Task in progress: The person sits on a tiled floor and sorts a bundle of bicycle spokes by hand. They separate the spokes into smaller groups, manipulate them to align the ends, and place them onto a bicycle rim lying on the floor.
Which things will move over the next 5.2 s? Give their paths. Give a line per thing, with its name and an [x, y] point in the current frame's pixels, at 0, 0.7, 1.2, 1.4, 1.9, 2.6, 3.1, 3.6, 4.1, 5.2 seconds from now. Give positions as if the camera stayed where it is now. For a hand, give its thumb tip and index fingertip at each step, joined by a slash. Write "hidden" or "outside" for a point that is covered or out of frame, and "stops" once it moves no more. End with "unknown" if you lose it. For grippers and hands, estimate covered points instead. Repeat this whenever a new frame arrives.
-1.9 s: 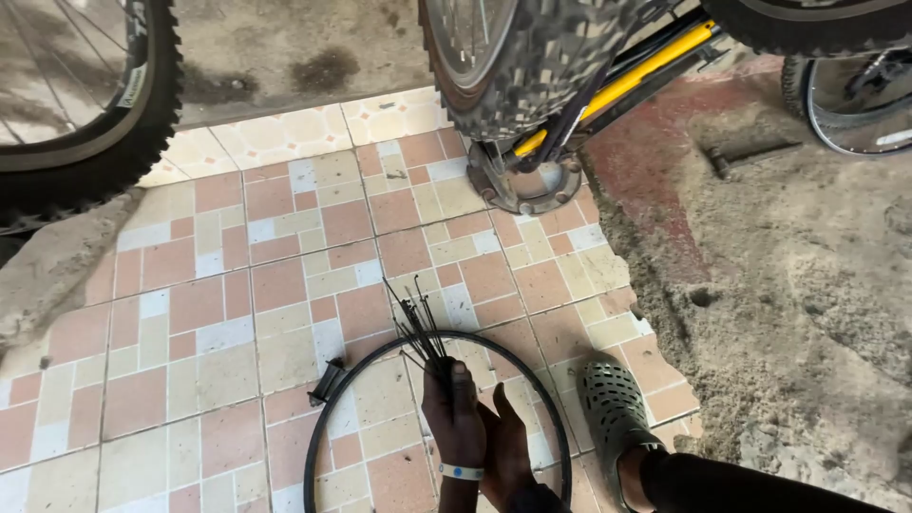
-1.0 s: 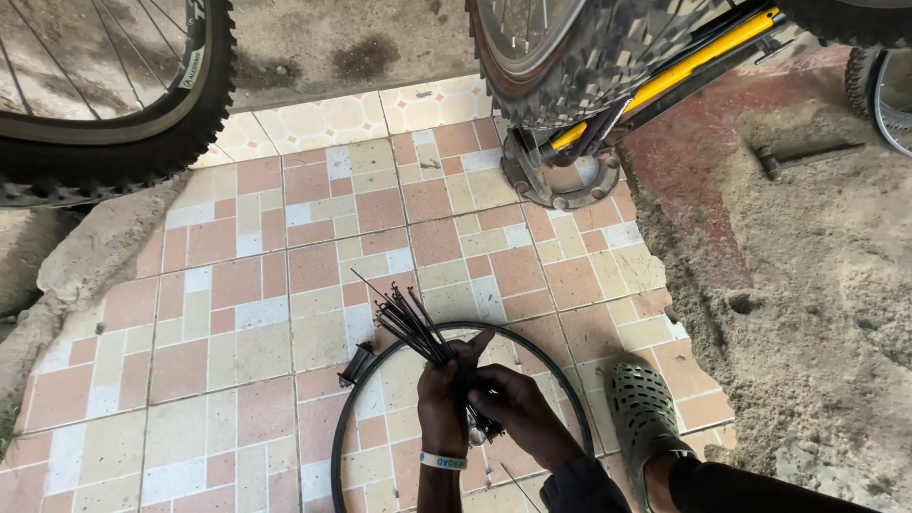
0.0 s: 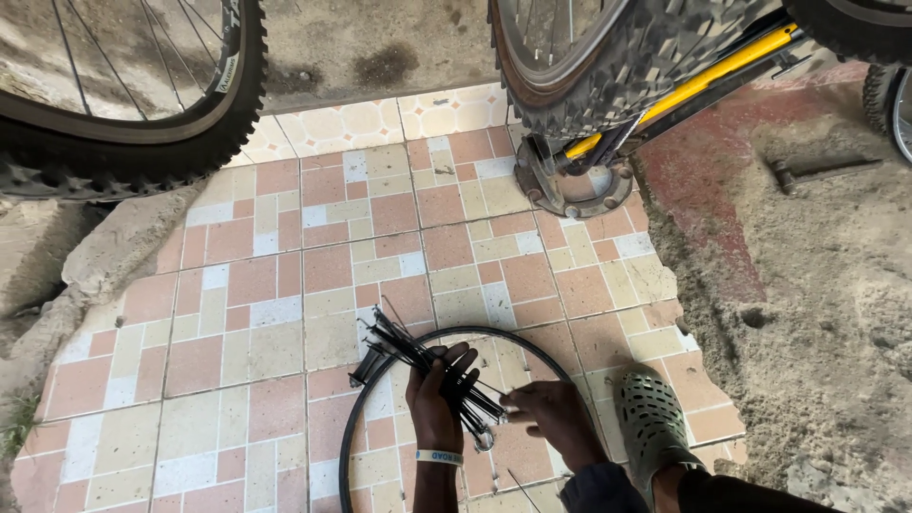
large bundle of black spokes: [443, 376] [395, 388] [509, 380] [541, 377] [662, 359] [813, 433] [856, 467] outside [906, 492] outside
left hand: [438, 362]/[442, 353] [400, 363]/[405, 368] [512, 382]/[516, 398] [528, 394]/[525, 410] [669, 327]/[675, 350] [797, 448]/[791, 462] [821, 473]/[821, 467] outside outside/[880, 510] outside
right hand: [509, 392]/[500, 399] [613, 350]/[607, 343] [538, 366]/[533, 363] [520, 355]/[543, 302] [658, 283]/[667, 262] outside/[890, 354] outside outside outside outside

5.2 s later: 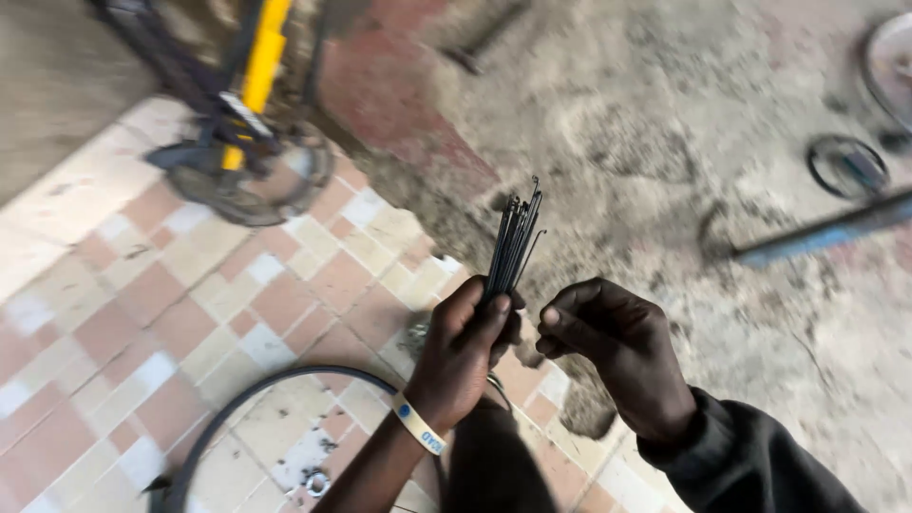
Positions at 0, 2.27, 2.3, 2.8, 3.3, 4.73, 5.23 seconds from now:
large bundle of black spokes: [497, 292] outside outside outside outside [328, 495] outside
left hand: [507, 297]/[514, 317] outside outside outside outside [338, 469]/[342, 482] outside
right hand: [548, 320]/[552, 315] outside outside outside outside [419, 427]/[427, 439] outside

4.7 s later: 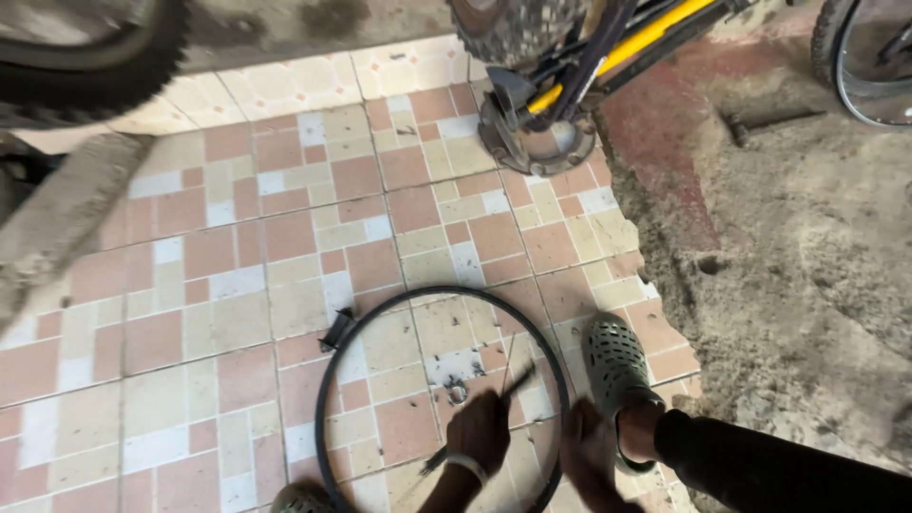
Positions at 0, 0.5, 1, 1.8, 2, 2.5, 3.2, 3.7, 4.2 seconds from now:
large bundle of black spokes: [484, 416] [440, 369] [440, 361] [452, 369] [435, 357] [396, 349] [417, 348] [422, 341] [495, 322]
single bicycle spoke: [539, 459] [450, 287] [486, 280] [506, 312] [476, 300] [424, 286] [449, 289] [454, 296] hidden
left hand: [505, 400]/[498, 413] [462, 315]/[476, 345] [464, 344]/[474, 377] [464, 331]/[479, 360] [451, 320]/[460, 348] [409, 307]/[420, 340] [431, 317]/[443, 348] [440, 323]/[449, 342] [510, 305]/[517, 334]
right hand: [574, 411]/[572, 426] [466, 277]/[467, 302] [494, 222]/[463, 221] [497, 245]/[503, 288] [524, 240]/[490, 280] [510, 396]/[502, 398] [523, 403]/[520, 400] [510, 336]/[504, 333] [529, 222]/[509, 219]

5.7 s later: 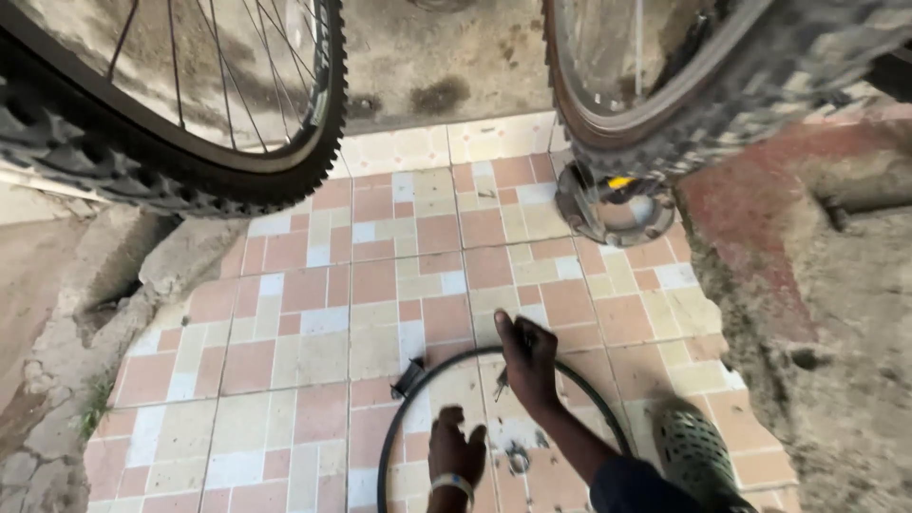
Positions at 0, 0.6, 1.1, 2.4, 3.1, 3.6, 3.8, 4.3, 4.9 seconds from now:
large bundle of black spokes: [516, 353] [507, 356] [518, 346] [529, 329] [609, 411] [617, 384] [620, 383] [640, 394] [694, 386]
left hand: [481, 421]/[462, 403] [512, 402]/[481, 368] [511, 368]/[508, 351] [532, 361]/[539, 362] [616, 464]/[643, 439] [595, 427]/[636, 402] [596, 419]/[622, 381] [611, 432]/[644, 422] [564, 395]/[590, 400]
right hand: [500, 310]/[526, 348] [494, 333]/[508, 362] [486, 349]/[511, 313] [498, 332]/[513, 334] [615, 418]/[587, 393] [608, 379]/[592, 377] [614, 376]/[605, 363] [623, 374]/[616, 368] [680, 343]/[675, 340]

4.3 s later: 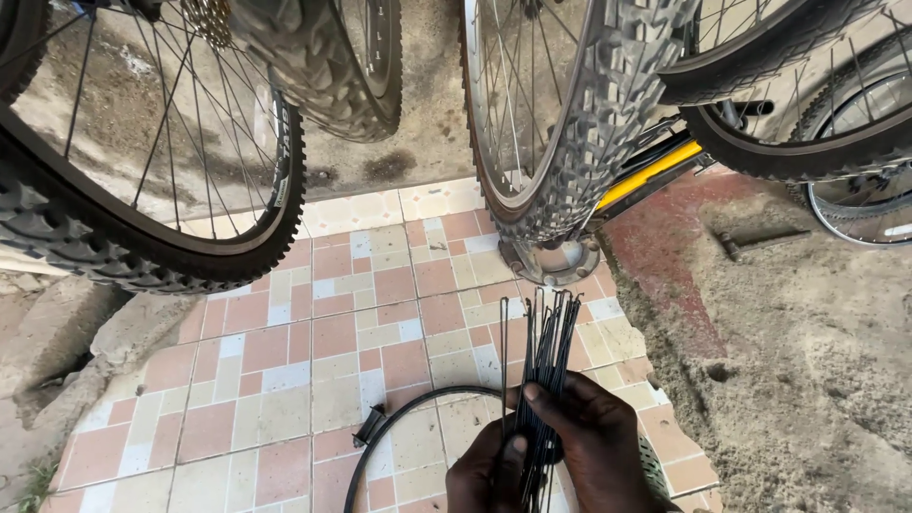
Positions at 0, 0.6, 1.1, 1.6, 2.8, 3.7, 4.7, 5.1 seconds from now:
large bundle of black spokes: [539, 403] [586, 395] [575, 401] [547, 412] [536, 416] [551, 409] [545, 411] [587, 407]
small bunch of black spokes: hidden [483, 402] [464, 410] [481, 388] [419, 382] [461, 387] [455, 389] [395, 387]
left hand: [514, 434]/[543, 426] [488, 415]/[511, 417] [476, 418]/[498, 412] [490, 395]/[511, 382] [424, 376]/[443, 380] [475, 384]/[480, 406] [486, 383]/[492, 391] [412, 375]/[415, 399]
right hand: [526, 389]/[523, 386] [572, 362]/[569, 360] [557, 396]/[535, 387] [502, 406]/[506, 402] [516, 393]/[505, 406] [501, 403]/[498, 411] [496, 411]/[504, 415] [570, 353]/[567, 391]

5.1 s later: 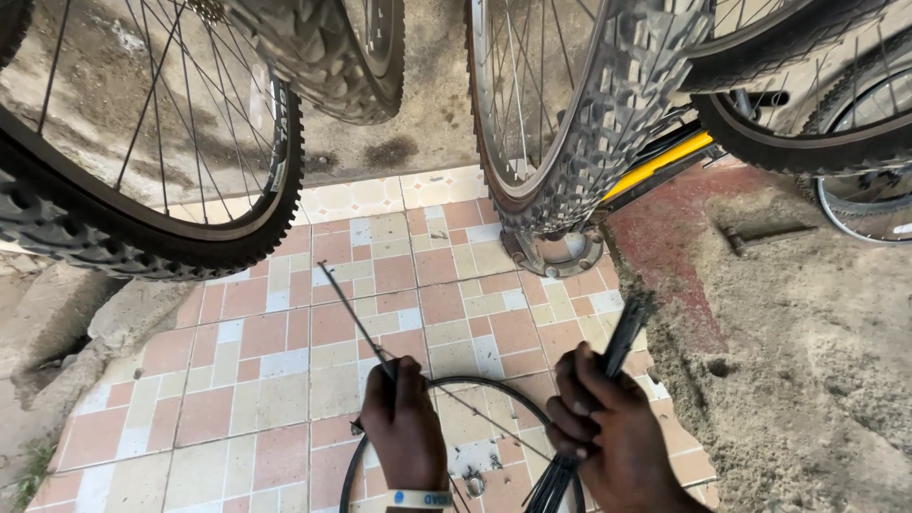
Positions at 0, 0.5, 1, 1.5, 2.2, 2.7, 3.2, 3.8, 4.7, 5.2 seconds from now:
large bundle of black spokes: [593, 403] [604, 404] [772, 319] [649, 337] [540, 406] [530, 417] [532, 423] [528, 426] [525, 426] [543, 422]
small bunch of black spokes: [396, 378] [506, 398] [393, 418] [447, 397] [451, 380] [444, 386] [449, 383] [462, 386] [456, 392] [372, 394]
left hand: [414, 366]/[417, 390] [526, 404]/[524, 429] [392, 386]/[409, 400] [450, 379]/[465, 417] [483, 367]/[492, 370] [477, 373]/[478, 382] [460, 373]/[473, 395] [486, 369]/[481, 401] [485, 381]/[486, 396] [347, 346]/[372, 375]
right hand: [576, 348]/[573, 387] [596, 338]/[590, 375] [773, 270]/[760, 311] [619, 306]/[616, 347] [529, 375]/[516, 407] [512, 400]/[498, 424] [511, 407]/[500, 422] [507, 405]/[495, 439] [501, 409]/[496, 436] [522, 398]/[512, 427]

